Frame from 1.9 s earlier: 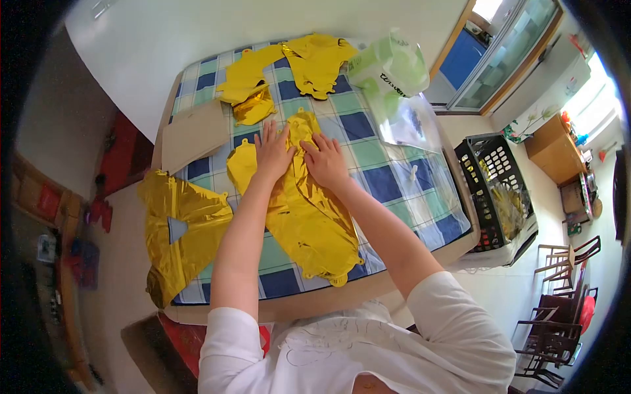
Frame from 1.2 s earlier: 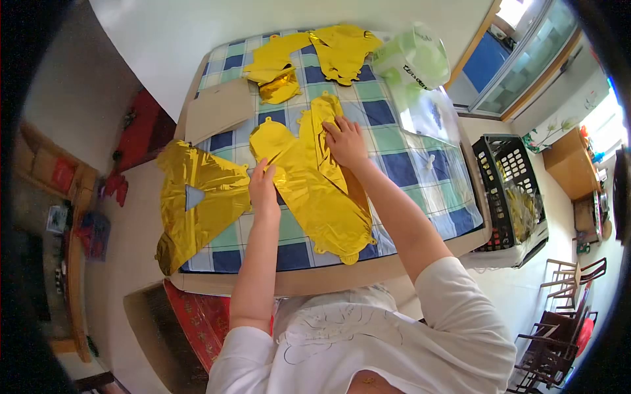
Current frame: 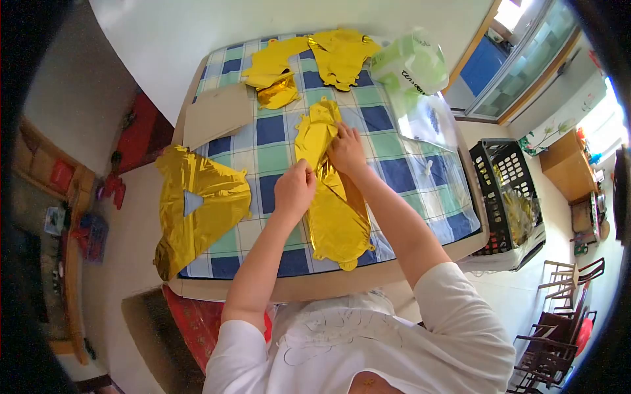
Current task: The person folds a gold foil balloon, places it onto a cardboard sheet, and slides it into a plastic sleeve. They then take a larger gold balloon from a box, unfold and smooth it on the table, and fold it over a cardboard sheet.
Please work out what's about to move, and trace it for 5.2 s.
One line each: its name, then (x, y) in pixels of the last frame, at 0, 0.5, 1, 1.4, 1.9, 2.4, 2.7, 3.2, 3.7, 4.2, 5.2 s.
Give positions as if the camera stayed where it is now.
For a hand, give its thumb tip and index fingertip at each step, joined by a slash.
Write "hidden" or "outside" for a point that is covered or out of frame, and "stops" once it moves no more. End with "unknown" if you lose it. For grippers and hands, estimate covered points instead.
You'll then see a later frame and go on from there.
left hand: (314, 178)/(306, 171) (308, 166)/(307, 150) (323, 164)/(319, 148) (324, 164)/(320, 147) (324, 165)/(320, 148) (325, 163)/(319, 147) (325, 164)/(319, 147) (324, 166)/(320, 147) (324, 165)/(321, 147) (312, 219)/(301, 218) (327, 255)/(319, 258)
right hand: (326, 144)/(327, 129) (328, 148)/(329, 128) (330, 146)/(329, 128) (351, 126)/(346, 116) (327, 149)/(323, 135) (320, 143)/(314, 130) (316, 134)/(312, 123) (318, 129)/(314, 119) (335, 159)/(329, 145) (333, 157)/(329, 146) (335, 153)/(329, 141)

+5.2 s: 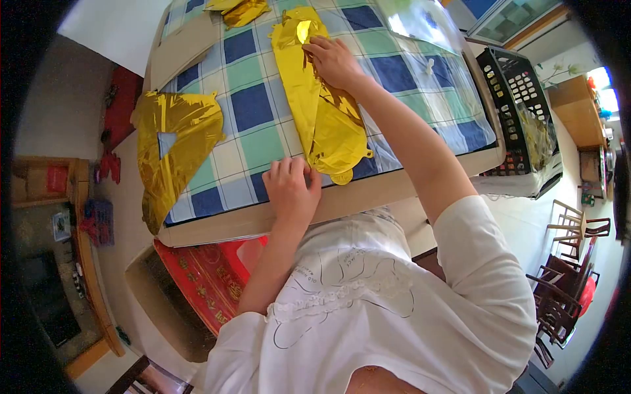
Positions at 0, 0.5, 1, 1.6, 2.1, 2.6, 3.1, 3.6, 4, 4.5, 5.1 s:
gold foil balloon: (319, 98) (317, 95) (317, 96) (315, 96) (316, 94) (312, 88) (312, 80) (310, 77) (306, 77) (306, 77) (294, 42)
brown cardboard sheet: (182, 49) (182, 49) (182, 49) (182, 49) (182, 49) (182, 49) (182, 49) (182, 49) (182, 49) (190, 44) (284, 98)
left hand: (315, 169)/(306, 173) (296, 132)/(295, 121) (300, 152)/(295, 135) (304, 162)/(296, 140) (300, 169)/(295, 152) (285, 74)/(283, 62) (298, 67)/(295, 54) (298, 67)/(294, 54) (278, 59)/(274, 43) (208, 56)/(209, 55) (308, 137)/(315, 117)
right hand: (315, 56)/(306, 44) (314, 58)/(306, 45) (314, 59)/(306, 45) (314, 59)/(307, 46) (314, 59)/(306, 47) (315, 59)/(307, 46) (314, 59)/(308, 45) (297, 43)/(289, 32) stops

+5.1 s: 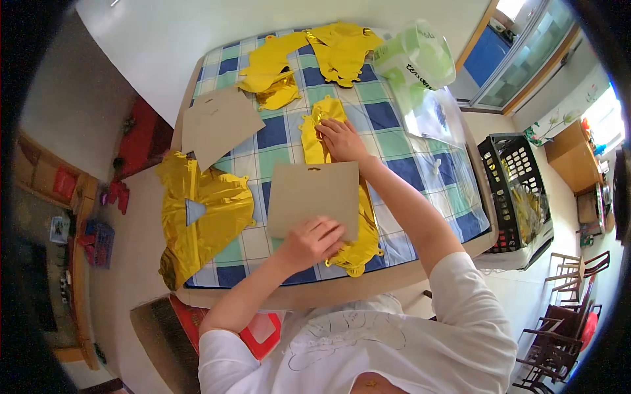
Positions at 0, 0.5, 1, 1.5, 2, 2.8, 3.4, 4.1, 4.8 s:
gold foil balloon: (363, 202) (363, 202) (363, 202) (363, 202) (363, 202) (328, 141) (331, 138) (348, 217) (349, 220)
brown cardboard sheet: (314, 200) (319, 207) (336, 201) (337, 201) (338, 201) (341, 197) stops
left hand: (331, 237)/(339, 221) (329, 223)/(332, 197) (349, 214)/(348, 190) (348, 211)/(347, 187) (340, 211)/(337, 189) (342, 214)/(338, 187) (344, 216)/(339, 188) (341, 220)/(336, 190) (329, 178)/(325, 160)
right hand: (325, 138)/(319, 127) (324, 138)/(319, 127) (325, 138)/(320, 127) (358, 176)/(352, 163) (360, 187)/(353, 172) (345, 137)/(354, 128) (347, 139)/(344, 130) (341, 178)/(333, 169) (346, 181)/(335, 171)

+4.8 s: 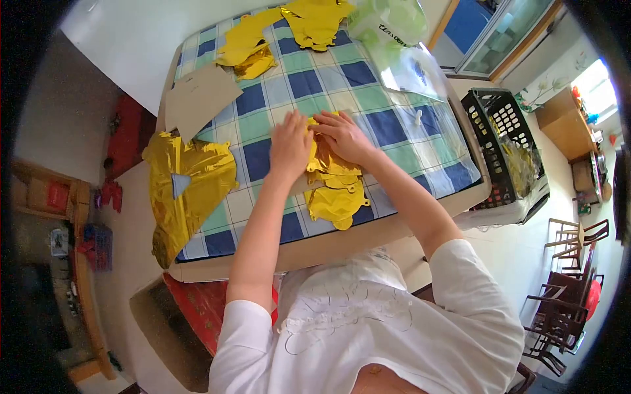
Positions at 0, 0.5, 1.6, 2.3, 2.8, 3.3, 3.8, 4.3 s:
gold foil balloon: (330, 169) (332, 165) (333, 167) hidden hidden (323, 127) stops
brown cardboard sheet: (314, 177) (358, 151) (359, 152) (355, 145) (349, 126) (359, 157) (358, 186) (357, 187)
left hand: (308, 133)/(302, 116) (316, 146)/(308, 126) (316, 146)/(307, 126) unknown
right hand: (325, 135)/(313, 126) (349, 125)/(353, 121) (352, 131)/(356, 130) (363, 172)/(368, 167) (351, 121)/(359, 123) (387, 142)/(391, 141) (362, 131)/(358, 128) (379, 175)/(381, 166)

